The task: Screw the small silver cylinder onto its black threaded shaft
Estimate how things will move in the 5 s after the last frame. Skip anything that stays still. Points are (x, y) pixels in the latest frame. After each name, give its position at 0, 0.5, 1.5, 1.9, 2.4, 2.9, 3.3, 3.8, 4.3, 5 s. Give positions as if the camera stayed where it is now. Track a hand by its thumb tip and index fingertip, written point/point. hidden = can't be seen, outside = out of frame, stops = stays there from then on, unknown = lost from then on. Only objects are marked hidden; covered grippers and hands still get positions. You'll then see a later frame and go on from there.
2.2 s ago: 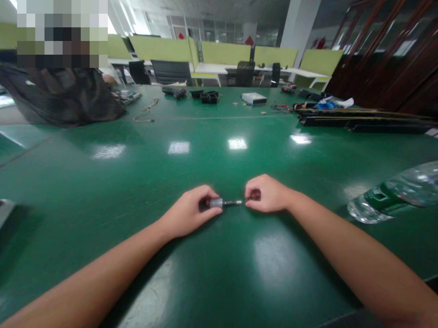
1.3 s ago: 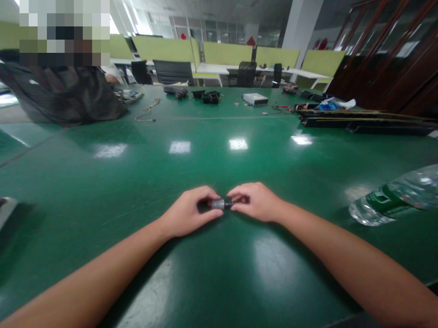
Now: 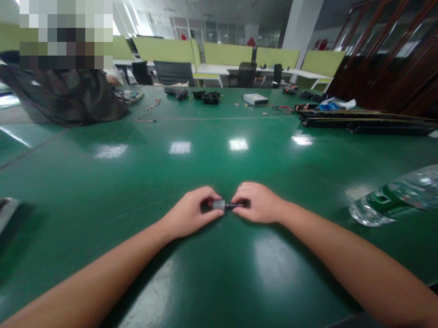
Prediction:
right hand: (235, 211)/(234, 208) (237, 211)/(239, 209) (237, 211)/(235, 207) (235, 209)/(230, 204) (229, 211)/(229, 208) (234, 210)/(233, 208) (238, 210)/(237, 209) (248, 206)/(247, 205) (241, 210)/(240, 208) (231, 211)/(228, 209)

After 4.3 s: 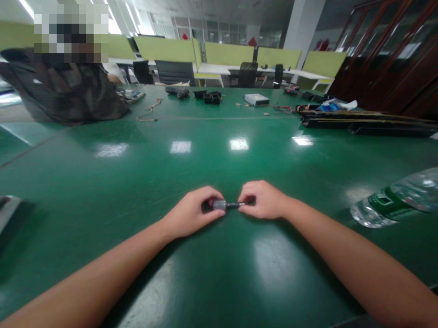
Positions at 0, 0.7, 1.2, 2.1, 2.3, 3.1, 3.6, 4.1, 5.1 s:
right hand: (241, 210)/(241, 208) (232, 211)/(229, 209) (236, 212)/(234, 211) (249, 207)/(246, 206) (238, 210)/(235, 207) (234, 210)/(229, 207) (233, 211)/(229, 208) (233, 211)/(229, 208) (236, 211)/(235, 210)

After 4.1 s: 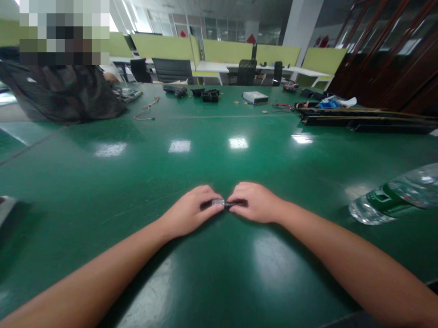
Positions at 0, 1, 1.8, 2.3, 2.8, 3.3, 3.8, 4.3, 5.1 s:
right hand: (231, 210)/(228, 207) (235, 210)/(234, 209) (245, 208)/(244, 207) (251, 206)/(249, 206) (237, 209)/(234, 207) (233, 212)/(228, 209) (233, 211)/(229, 209) (236, 210)/(231, 209) (249, 206)/(246, 206)

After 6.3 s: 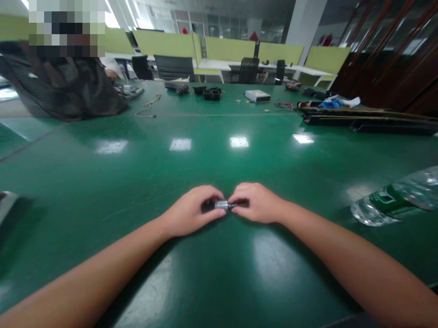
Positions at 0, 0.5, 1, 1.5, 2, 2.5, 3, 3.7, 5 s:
right hand: (234, 210)/(229, 208) (234, 212)/(230, 210) (236, 212)/(233, 210) (238, 212)/(238, 210) (242, 212)/(244, 210) (253, 207)/(253, 206) (248, 209)/(247, 208) (242, 209)/(238, 206) (231, 208)/(229, 205)

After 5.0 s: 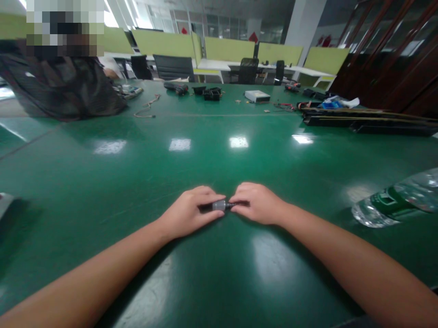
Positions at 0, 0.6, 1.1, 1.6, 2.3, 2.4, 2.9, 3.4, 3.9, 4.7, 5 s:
right hand: (231, 209)/(229, 206) (239, 208)/(236, 207) (254, 201)/(251, 201) (233, 210)/(231, 208) (233, 209)/(227, 206) (233, 209)/(228, 206) (234, 212)/(231, 207) (234, 211)/(233, 208) (239, 210)/(240, 209) (252, 206)/(251, 205) (233, 212)/(231, 209)

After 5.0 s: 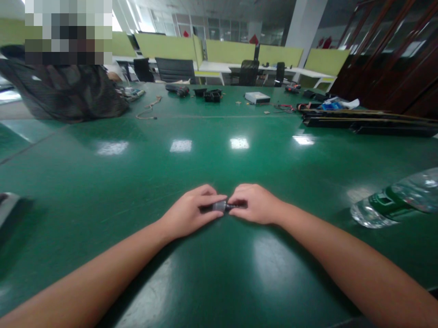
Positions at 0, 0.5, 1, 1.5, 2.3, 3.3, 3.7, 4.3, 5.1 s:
right hand: (232, 212)/(230, 209) (231, 211)/(231, 208) (235, 209)/(229, 207) (230, 210)/(228, 208) (234, 211)/(232, 209) (250, 204)/(248, 204) (239, 211)/(232, 205) (234, 210)/(227, 207) (236, 211)/(233, 208)

